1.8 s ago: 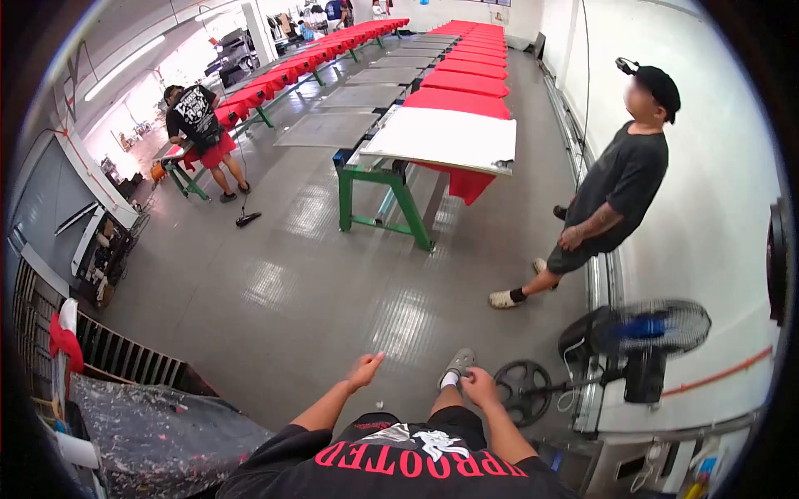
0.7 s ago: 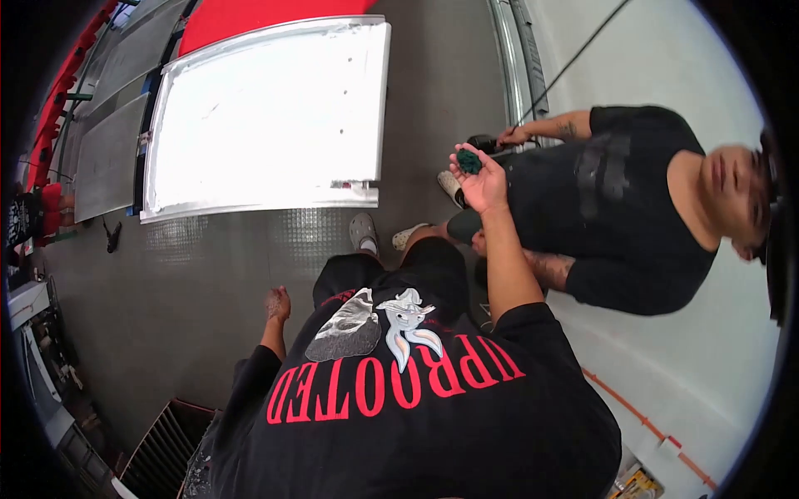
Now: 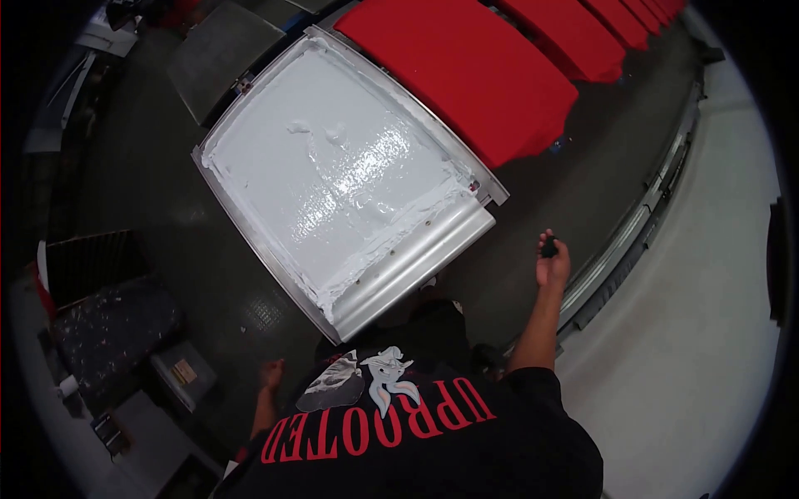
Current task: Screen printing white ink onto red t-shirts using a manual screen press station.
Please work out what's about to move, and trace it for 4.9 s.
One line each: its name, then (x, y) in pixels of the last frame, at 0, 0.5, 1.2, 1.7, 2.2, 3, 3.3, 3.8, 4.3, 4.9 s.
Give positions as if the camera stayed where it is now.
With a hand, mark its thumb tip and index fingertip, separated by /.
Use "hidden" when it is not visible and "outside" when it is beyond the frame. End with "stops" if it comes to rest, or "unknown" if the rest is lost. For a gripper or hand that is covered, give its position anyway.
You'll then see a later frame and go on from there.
dark green rag: (548, 247) (514, 127) (421, 76) (431, 68) (453, 68) (437, 348) (366, 379) (296, 337) hidden hidden
left hand: (282, 357)/(283, 368) (331, 366)/(332, 370) (454, 366)/(459, 369) (473, 378)/(478, 385) (467, 366)/(469, 371) (471, 354)/(464, 352) (510, 369)/(510, 366) (486, 406)/(494, 392) (490, 387)/(495, 370) (475, 378)/(479, 362)
right hand: (554, 238)/(553, 235) (510, 124)/(510, 115) (427, 72)/(418, 72) (431, 67)/(421, 63) (451, 60)/(439, 59) (431, 352)/(416, 355) (368, 382)/(355, 382) (290, 342)/(292, 341) (260, 451)/(265, 439) (370, 337)/(368, 320)

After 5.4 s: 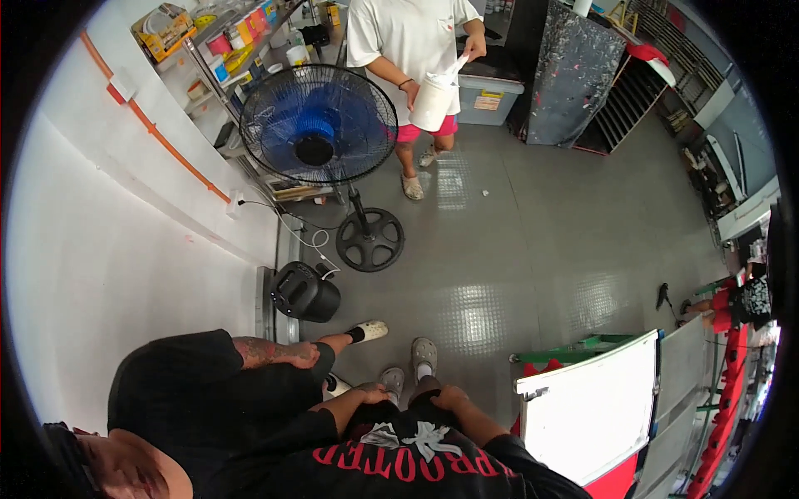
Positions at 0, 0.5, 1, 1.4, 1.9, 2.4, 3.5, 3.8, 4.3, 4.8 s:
aluminium printing screen with white ink: (594, 418) (594, 418) (594, 418) (594, 418) (594, 418) (594, 418) (566, 427) (568, 428) (574, 428) (576, 436)
wide metal squeegee: (539, 430) (539, 430) (539, 430) (539, 430) (532, 458) outside (602, 458) (595, 462) outside outside
left hand: (394, 397)/(386, 390) (349, 373)/(342, 370) (427, 419)/(421, 410) (514, 394)/(507, 391) (524, 398)/(519, 400) (523, 467)/(522, 460) (481, 467)/(477, 462) (487, 467)/(487, 463) (542, 350)/(526, 349) (538, 380)/(515, 381)
right hand: (428, 400)/(441, 396) (442, 458)/(421, 454) (443, 487)/(442, 489) (509, 479)/(503, 465) (522, 498)/(523, 488) outside (580, 479)/(589, 468) (558, 490)/(570, 481) outside outside

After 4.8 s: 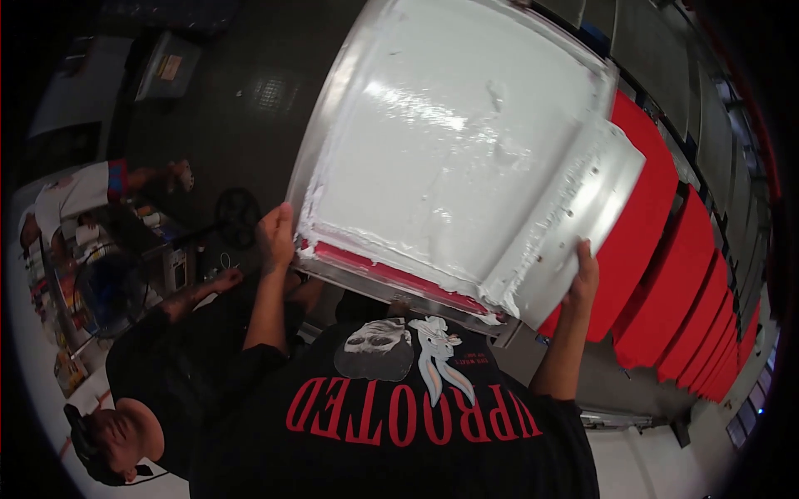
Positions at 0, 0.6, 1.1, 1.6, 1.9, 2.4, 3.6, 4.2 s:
aluminium printing screen with white ink: (449, 156) (561, 233) (593, 229) (604, 227) (602, 229) (603, 235) (595, 245) (585, 234)
wide metal squeegee: (571, 222) (626, 331) (665, 314) (670, 301) (685, 275) (664, 190) (649, 303) (646, 286)
left hand: (285, 201)/(289, 220) (442, 244)/(431, 238) (456, 266)/(444, 275) (485, 274)/(465, 265) (514, 351)/(510, 341) (538, 359)/(528, 356) (515, 253)/(496, 252) (494, 256)/(483, 267)
right hand: (585, 240)/(569, 231) (631, 337)/(623, 322) (647, 308)/(639, 296) (652, 296)/(643, 285) (657, 268)/(655, 258) (654, 188)/(656, 172) (655, 314)/(645, 304) (646, 299)/(638, 294)

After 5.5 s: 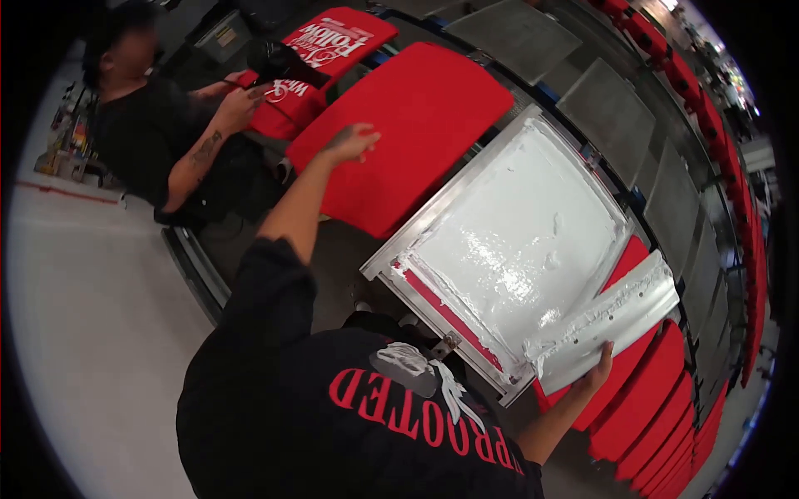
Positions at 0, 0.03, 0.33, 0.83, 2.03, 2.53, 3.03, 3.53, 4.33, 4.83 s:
wide metal squeegee: (605, 324) (605, 323) (604, 324) (605, 305) (616, 297) (605, 305) (602, 306) stops
left hand: (379, 134)/(372, 126) (375, 143)/(369, 137) (321, 280)/(326, 294) (343, 350)/(347, 340) (304, 278)/(317, 272) (332, 319)/(336, 309) (322, 313)/(323, 307) (311, 285)/(311, 285) (316, 293)/(318, 292) (337, 291)/(336, 292)
right hand: (609, 345)/(600, 331) (609, 346)/(600, 331) (608, 344)/(600, 328) (612, 325)/(603, 308) (619, 322)/(625, 298) (605, 336)/(607, 311) (600, 337)/(601, 315) (604, 338)/(600, 316) unknown

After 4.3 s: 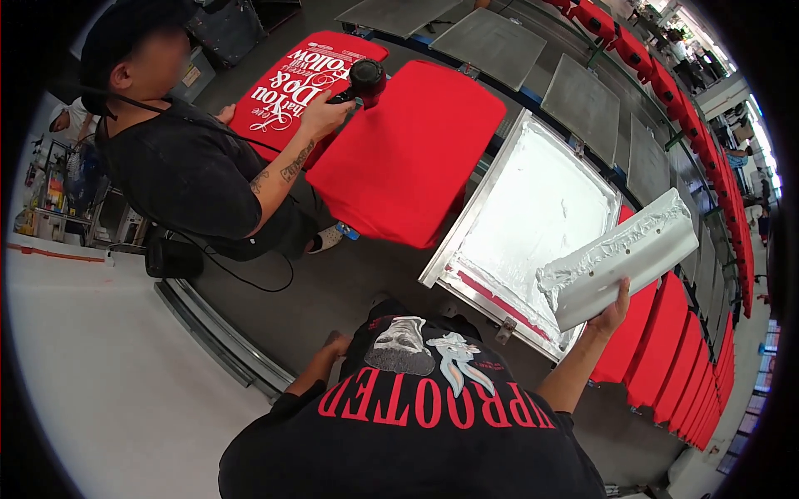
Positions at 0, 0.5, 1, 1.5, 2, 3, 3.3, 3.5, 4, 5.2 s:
aluminium printing screen with white ink: (532, 233) (532, 233) (532, 233) (532, 233) (533, 233) (536, 232) (547, 236) (548, 240) (548, 237) (533, 246)
wide metal squeegee: (620, 259) (619, 260) (622, 271) (618, 279) (596, 284) (590, 279) (589, 277) (588, 278) (588, 278) (513, 308)
left hand: (347, 325)/(347, 324) (370, 317)/(367, 320) (349, 318)/(341, 318) (366, 264)/(368, 255) (427, 245)/(416, 241) (427, 237)/(413, 253) (429, 234)/(413, 255) (436, 230)/(416, 251) (431, 228)/(414, 247) (479, 338)/(474, 335)

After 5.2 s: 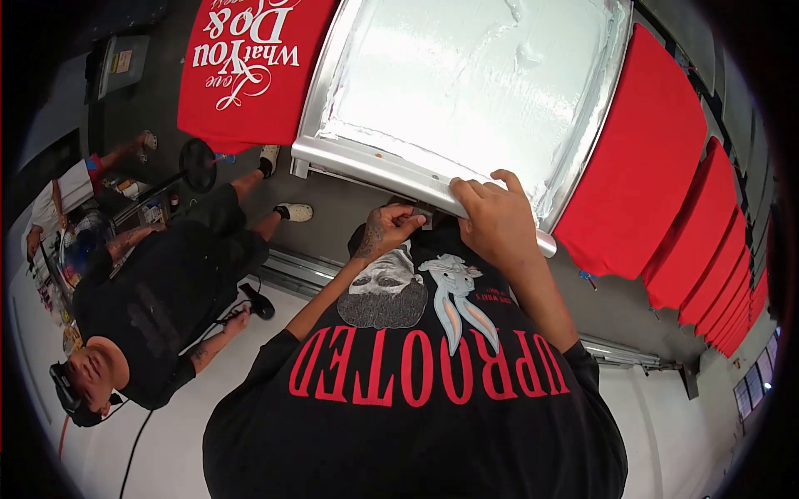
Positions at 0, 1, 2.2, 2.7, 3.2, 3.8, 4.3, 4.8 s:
aluminium printing screen with white ink: (468, 77) (452, 101) (445, 80) stops
wide metal squeegee: (422, 181) (425, 179) (429, 179) (453, 159) (461, 157) (460, 157) (465, 142) (476, 154)
left hand: (422, 219)/(420, 213) (429, 223)/(431, 217) (343, 152)/(345, 137) (383, 134)/(378, 133) (405, 121)/(393, 122) (382, 140)/(377, 135) (376, 134)/(369, 131) (358, 111)/(358, 130)
right hand: (470, 214)/(461, 187) (533, 234)/(538, 223) (528, 228)/(530, 214) (539, 214)/(550, 201) (537, 216)/(547, 215) (541, 189)/(545, 192) (544, 174)/(552, 173) (560, 199)/(566, 208)

